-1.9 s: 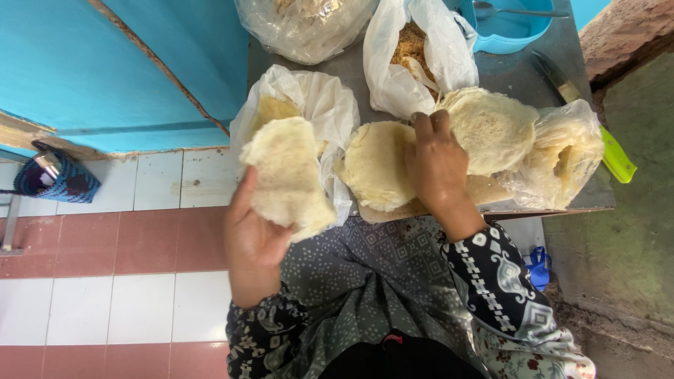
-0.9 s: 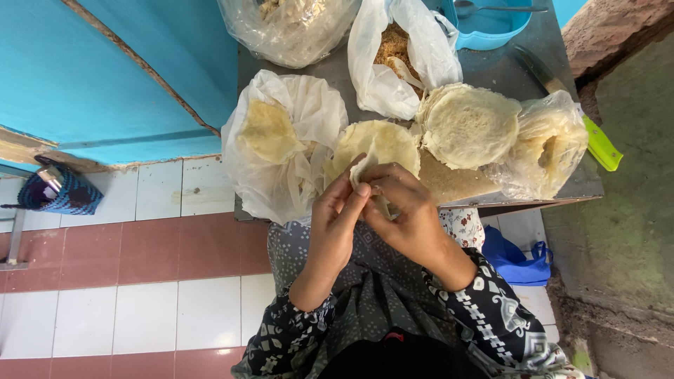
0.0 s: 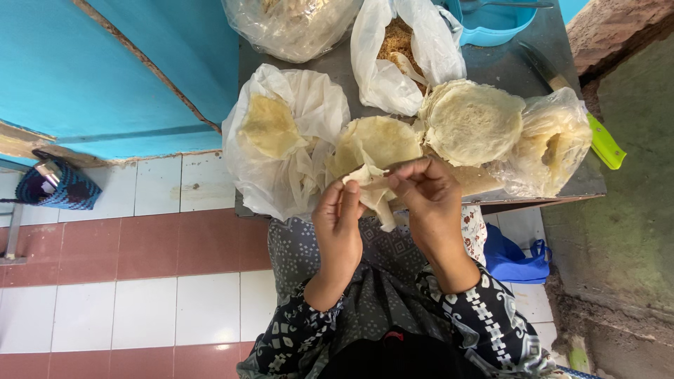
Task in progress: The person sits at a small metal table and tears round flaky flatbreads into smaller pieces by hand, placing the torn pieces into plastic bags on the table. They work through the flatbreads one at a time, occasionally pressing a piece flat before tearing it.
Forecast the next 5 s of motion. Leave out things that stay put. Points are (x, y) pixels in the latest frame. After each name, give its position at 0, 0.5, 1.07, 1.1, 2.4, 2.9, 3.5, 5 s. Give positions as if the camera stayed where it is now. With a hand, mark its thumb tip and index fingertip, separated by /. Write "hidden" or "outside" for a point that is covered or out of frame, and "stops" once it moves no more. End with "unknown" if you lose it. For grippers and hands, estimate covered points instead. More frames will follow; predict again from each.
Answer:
thin round flatbread: (371, 189) (380, 192) (377, 191) (380, 191) (373, 189) (355, 191) (200, 203) (383, 96)
thin round flatbread: hidden hidden hidden hidden hidden (390, 189) (458, 186) (377, 169)
left hand: (350, 183)/(365, 179) (360, 191)/(361, 182) (371, 199)/(363, 199) (373, 202)/(365, 201) (356, 169)/(365, 175) (328, 178)/(346, 172) (167, 206)/(182, 181) (348, 123)/(354, 116)
right hand: (394, 179)/(401, 173) (398, 181)/(402, 175) (391, 189)/(391, 170) (390, 187)/(389, 171) (400, 184)/(397, 177) (396, 186)/(385, 171) (475, 171)/(467, 158) (421, 125)/(404, 120)

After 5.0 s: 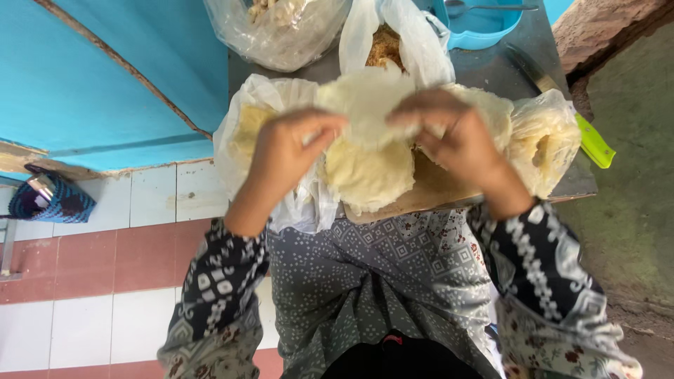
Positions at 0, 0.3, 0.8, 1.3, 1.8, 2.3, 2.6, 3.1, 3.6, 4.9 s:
stack of round flatbreads: (488, 116) (488, 116) (488, 116) (465, 122) (487, 93) (465, 192) (455, 222) (493, 182) (380, 121) (422, 89)
thin round flatbread: (366, 105) (368, 156) (383, 161) (385, 184) stops
left hand: (338, 129)/(344, 122) (335, 186)/(339, 178) (384, 166)/(376, 134) (390, 178)/(375, 136) (389, 154)/(374, 121) (419, 182)/(433, 160) (389, 198)/(416, 184) (446, 237)/(453, 155) (370, 100)/(386, 85) (364, 97)/(382, 83)
right hand: (411, 129)/(394, 125) (397, 193)/(379, 172) (396, 208)/(382, 179) (449, 147)/(451, 142) (513, 75)/(507, 76) (470, 196)/(463, 188) (415, 284)/(430, 239) (466, 203)/(487, 175) (398, 134)/(388, 120) (430, 112)/(434, 102)

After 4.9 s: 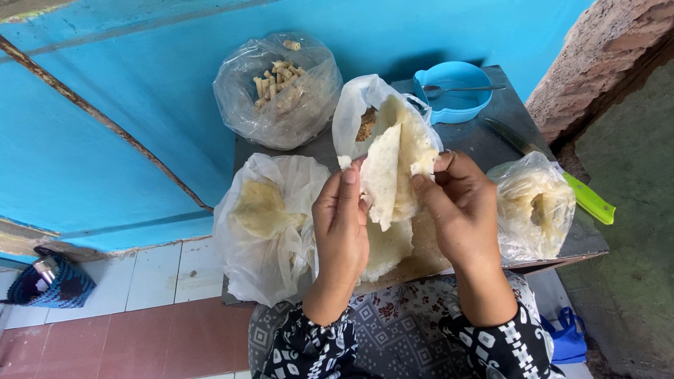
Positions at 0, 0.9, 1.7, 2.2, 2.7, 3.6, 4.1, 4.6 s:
stack of round flatbreads: (403, 158) (424, 160) (447, 187) stops
thin round flatbread: (381, 177) (356, 165) (362, 176) (419, 167) (386, 214) (376, 171) (409, 220) (370, 238)
torn flatbread piece: hidden hidden hidden hidden (320, 229) (310, 220) (278, 195) (285, 198)
left hand: (355, 168)/(371, 156) (327, 165)/(340, 155) (326, 171)/(351, 153) (405, 216)/(386, 163) (320, 181)/(330, 172) (317, 173)/(319, 178) (278, 197)/(259, 188) (284, 200)/(264, 179)
right hand: (418, 178)/(419, 170) (446, 161)/(442, 143) (391, 212)/(371, 167) (441, 156)/(427, 149) (411, 195)/(398, 175) (431, 153)/(423, 156) (421, 194)/(413, 193) (364, 217)/(352, 208)

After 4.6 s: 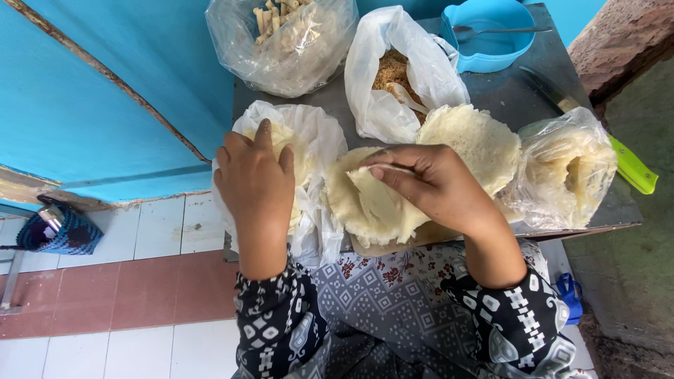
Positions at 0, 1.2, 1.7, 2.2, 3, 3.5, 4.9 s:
stack of round flatbreads: (473, 145) (473, 145) (462, 142) (466, 147) (464, 148) (467, 144) (465, 174)
thin round flatbread: (384, 200) (373, 192) (395, 197) stops
torn flatbread piece: (289, 153) (269, 163) stops
left hand: (288, 155)/(266, 130) (337, 167)/(336, 161) (387, 170)/(383, 169) (438, 167)/(434, 157) (433, 156)/(443, 153) (446, 177)/(450, 152) (443, 170)/(436, 164)
right hand: (378, 176)/(364, 165) (392, 166)/(398, 158) (444, 186)/(457, 174) (489, 130)/(487, 129) (492, 132)/(491, 131) (479, 180)/(471, 134) (467, 173)/(453, 166)

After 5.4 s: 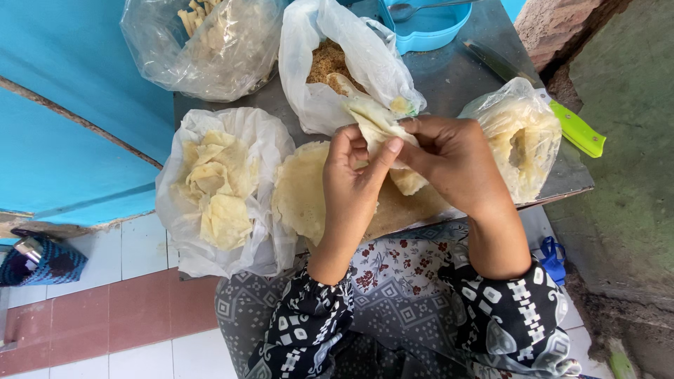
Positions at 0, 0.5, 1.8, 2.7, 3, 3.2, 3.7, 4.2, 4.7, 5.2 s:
stack of round flatbreads: (388, 139) (414, 134) (425, 124) (425, 130) stops
thin round flatbread: hidden hidden (302, 142) (353, 155) (351, 161) (348, 160) (318, 150) (333, 169) (326, 165) (344, 141)
left hand: (394, 144)/(382, 134) (380, 146)/(377, 139) (274, 136)/(282, 116) (352, 169)/(342, 147) (347, 163)/(345, 148) (353, 169)/(348, 146) (315, 146)/(310, 133) (334, 159)/(338, 149) (305, 145)/(310, 147) (326, 150)/(330, 136)
right hand: (398, 146)/(392, 132) (443, 116)/(435, 115) (408, 170)/(414, 139) (383, 139)/(377, 128) (372, 146)/(373, 123) (369, 143)/(374, 120) (342, 180)/(339, 172) (354, 169)/(354, 165) (353, 153)/(352, 148) (356, 147)/(361, 134)

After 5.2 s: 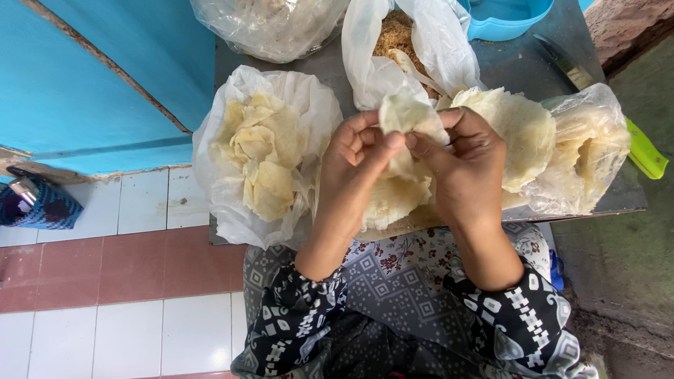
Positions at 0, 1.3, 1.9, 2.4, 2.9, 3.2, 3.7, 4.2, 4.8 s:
thin round flatbread: (411, 132) (380, 229) (380, 173) (374, 173) (374, 173) (374, 173) (374, 173) (374, 173) hidden
thin round flatbread: hidden (309, 277) (311, 223) (321, 216) (323, 215) (318, 207) (362, 165) (388, 80) (377, 172)
left hand: (381, 138)/(383, 123) (361, 256)/(379, 200) (345, 161)/(334, 154) (341, 163)/(326, 151) (341, 163)/(324, 151) (335, 149)/(317, 147) (364, 176)/(359, 152) (332, 94)/(336, 88) (340, 208)/(348, 197)
right hand: (411, 139)/(421, 126) (423, 193)/(407, 178) (402, 135)/(401, 128) (415, 141)/(410, 130) (392, 212)/(390, 202) (390, 206)/(382, 195) (395, 160)/(392, 155) (447, 93)/(448, 83) (421, 205)/(418, 197)

